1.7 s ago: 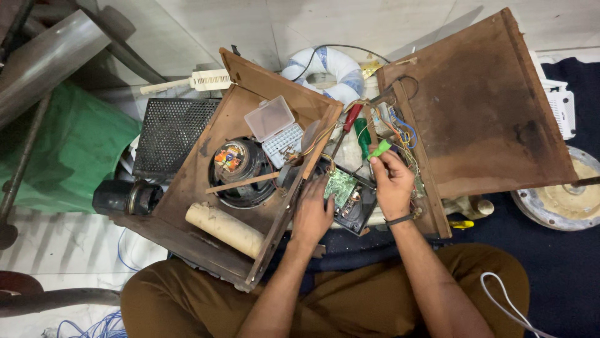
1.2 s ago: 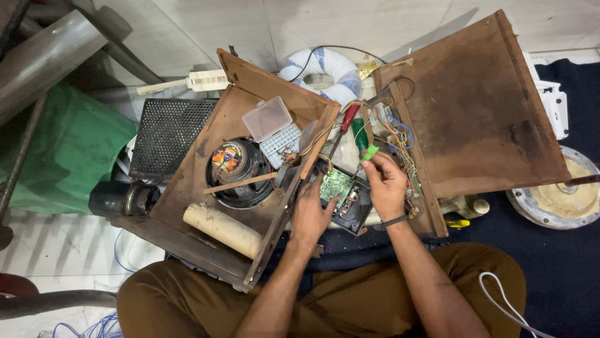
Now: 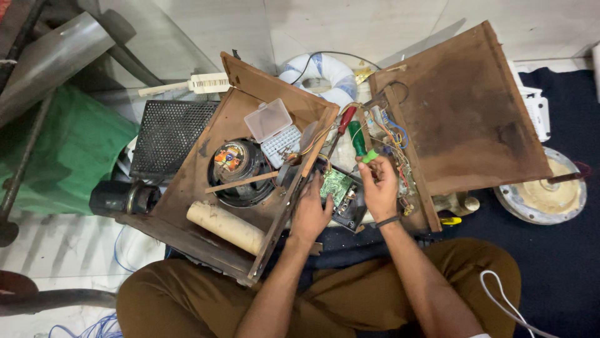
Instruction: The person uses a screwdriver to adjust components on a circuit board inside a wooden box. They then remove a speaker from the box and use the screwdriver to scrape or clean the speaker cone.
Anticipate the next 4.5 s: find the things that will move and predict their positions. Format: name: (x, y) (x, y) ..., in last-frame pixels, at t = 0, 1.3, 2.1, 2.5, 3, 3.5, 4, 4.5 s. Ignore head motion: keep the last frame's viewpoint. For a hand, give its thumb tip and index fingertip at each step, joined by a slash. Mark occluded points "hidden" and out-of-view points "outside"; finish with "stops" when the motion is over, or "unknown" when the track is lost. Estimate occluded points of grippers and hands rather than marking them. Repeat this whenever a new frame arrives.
light green-handled screwdriver: (367, 160) (352, 179) (351, 180) (350, 180) (350, 181) (349, 182) (348, 183) (354, 181)
left hand: (329, 195)/(315, 171) (330, 207)/(331, 185) (332, 195)/(324, 174) (342, 196)/(318, 170) (340, 197)/(318, 173) (339, 198)/(318, 177) (337, 194)/(317, 171) (337, 205)/(332, 180)
right hand: (362, 165)/(365, 159) (348, 184)/(349, 176) (346, 183)/(346, 174) (348, 186)/(344, 176) (346, 186)/(344, 177) (345, 187)/(343, 176) (345, 189)/(343, 173) (346, 177)/(348, 169)

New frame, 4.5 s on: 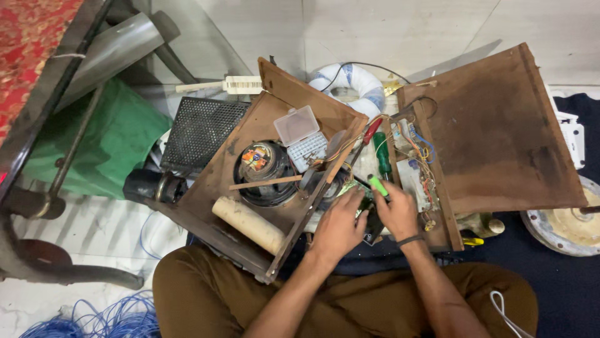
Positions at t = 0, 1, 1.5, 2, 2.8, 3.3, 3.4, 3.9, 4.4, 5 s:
light green-handled screwdriver: (382, 192) (328, 137) (326, 138) (323, 136) (424, 177) (415, 194) (410, 194) (408, 190) (406, 188) (394, 193)
clear plastic screw box with hinged lid: (303, 139) (304, 139) (298, 137) (289, 134) (376, 171) (369, 192) (367, 193) (364, 192) stops
left hand: (366, 214)/(362, 189) (303, 170)/(287, 177) (291, 163)/(290, 176) (282, 161)/(277, 165) (363, 211)/(365, 201) (368, 232)/(367, 219) (368, 232)/(367, 219) (363, 229)/(361, 216) stops
right hand: (375, 187)/(377, 179) (323, 139)/(326, 131) (319, 139)/(323, 133) (312, 139)/(323, 138) (412, 182)/(412, 197) (406, 200)/(410, 203) (404, 199)/(409, 199) (402, 197)/(406, 196) (387, 196)/(386, 194) (379, 203)/(379, 198)

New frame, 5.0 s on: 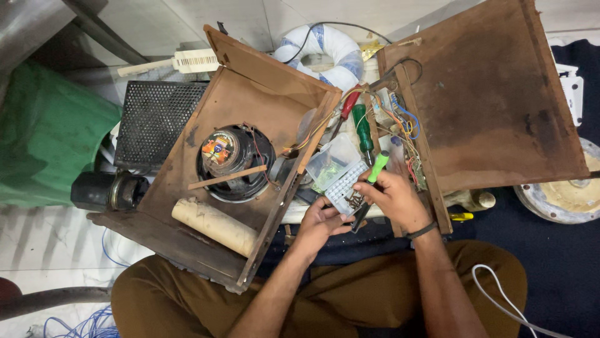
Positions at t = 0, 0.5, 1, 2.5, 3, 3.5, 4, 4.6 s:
light green-handled screwdriver: (373, 177) (375, 176) (376, 177) (431, 146) (405, 131) (291, 116) (271, 115) (265, 121)
clear plastic screw box with hinged lid: (339, 176) (340, 175) (341, 176) (355, 183) (320, 157) (226, 144) (232, 149) (237, 151)
left hand: (344, 215)/(342, 201) (343, 215)/(341, 201) (343, 215)/(341, 202) (353, 226)/(355, 214) (324, 218)/(323, 197) (232, 191)/(237, 178) (236, 188)/(241, 177) (211, 186)/(205, 169)
right hand: (358, 188)/(357, 183) (359, 187)/(356, 184) (359, 187)/(359, 183) (413, 148)/(401, 159) (383, 134)/(371, 147) (272, 118)/(270, 135) (253, 117)/(254, 132) (246, 124)/(248, 137)

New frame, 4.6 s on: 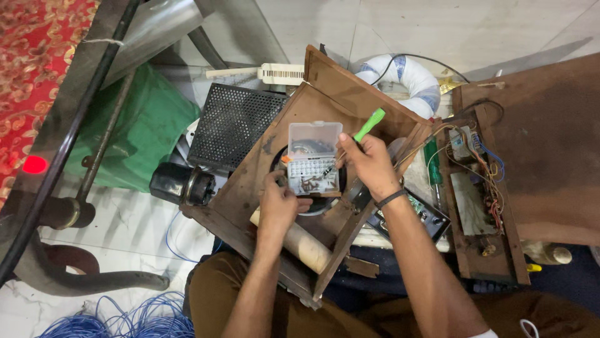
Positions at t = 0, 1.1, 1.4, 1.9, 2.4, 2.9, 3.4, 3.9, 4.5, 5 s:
light green-handled screwdriver: (360, 136) (369, 136) (366, 135) (366, 136) (381, 137) (450, 150) (508, 177) (461, 178) (445, 176) (451, 173)
clear plastic screw box with hinged lid: (313, 159) (328, 207) (326, 207) (325, 213) (331, 210) stops
left hand: (290, 190)/(284, 172) (293, 214)/(292, 204) (294, 215)/(292, 209) (293, 207)/(292, 206) (328, 194)/(318, 195) (387, 200)/(374, 200) (424, 228)/(418, 220) (406, 219)/(407, 207) (397, 222)/(397, 211) (411, 205)/(403, 190)
right hand: (342, 137)/(338, 148) (356, 135)/(350, 149) (352, 135)/(347, 149) (351, 136)/(346, 149) (365, 137)/(359, 150) (433, 149)/(423, 162) (490, 173)/(476, 184) (444, 176)/(438, 177) (428, 174)/(427, 176) (434, 173)/(430, 177)

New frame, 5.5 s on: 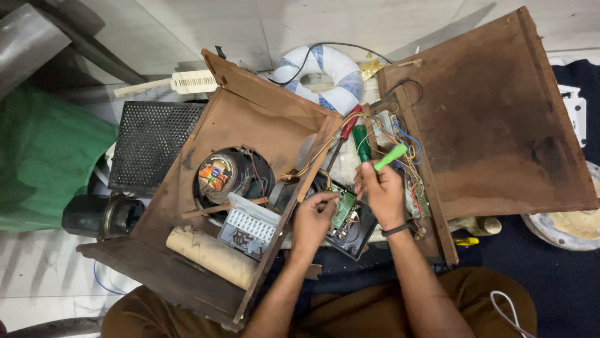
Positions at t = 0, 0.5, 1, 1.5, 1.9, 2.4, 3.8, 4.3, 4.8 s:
light green-handled screwdriver: (380, 165) (389, 169) (389, 170) (387, 177) (392, 183) (386, 181) (380, 177) (369, 180) (366, 181)
left hand: (336, 204)/(339, 199) (332, 195)/(336, 187) (332, 194)/(337, 188) (332, 194)/(337, 187) (335, 195)/(340, 188) (331, 193)/(337, 187) (331, 205)/(330, 190) (333, 213)/(333, 199) (333, 213)/(333, 198)
right hand: (365, 165)/(358, 172) (380, 166)/(368, 172) (377, 168)/(369, 170) (367, 175)/(368, 177) (370, 172)/(376, 184) (357, 178)/(364, 177) (353, 175)/(359, 176) (344, 180)/(351, 181) (344, 181)/(349, 180)

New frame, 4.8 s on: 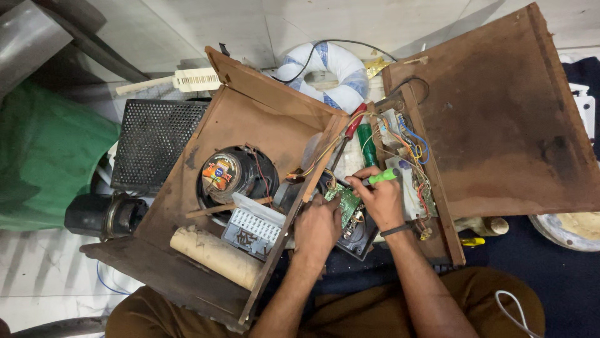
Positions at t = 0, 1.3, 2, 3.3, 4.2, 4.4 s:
light green-handled screwdriver: (373, 179) (367, 181) (360, 179) (359, 179) (366, 179) (364, 181)
left hand: (339, 212)/(339, 196) (338, 202)/(334, 188) (360, 186)/(358, 171) (351, 188)/(353, 171) stops
right hand: (350, 179)/(355, 178) (342, 181)/(347, 180) (356, 185)/(352, 173) (349, 186)/(370, 180) (353, 187)/(374, 184) (351, 189)/(364, 179)

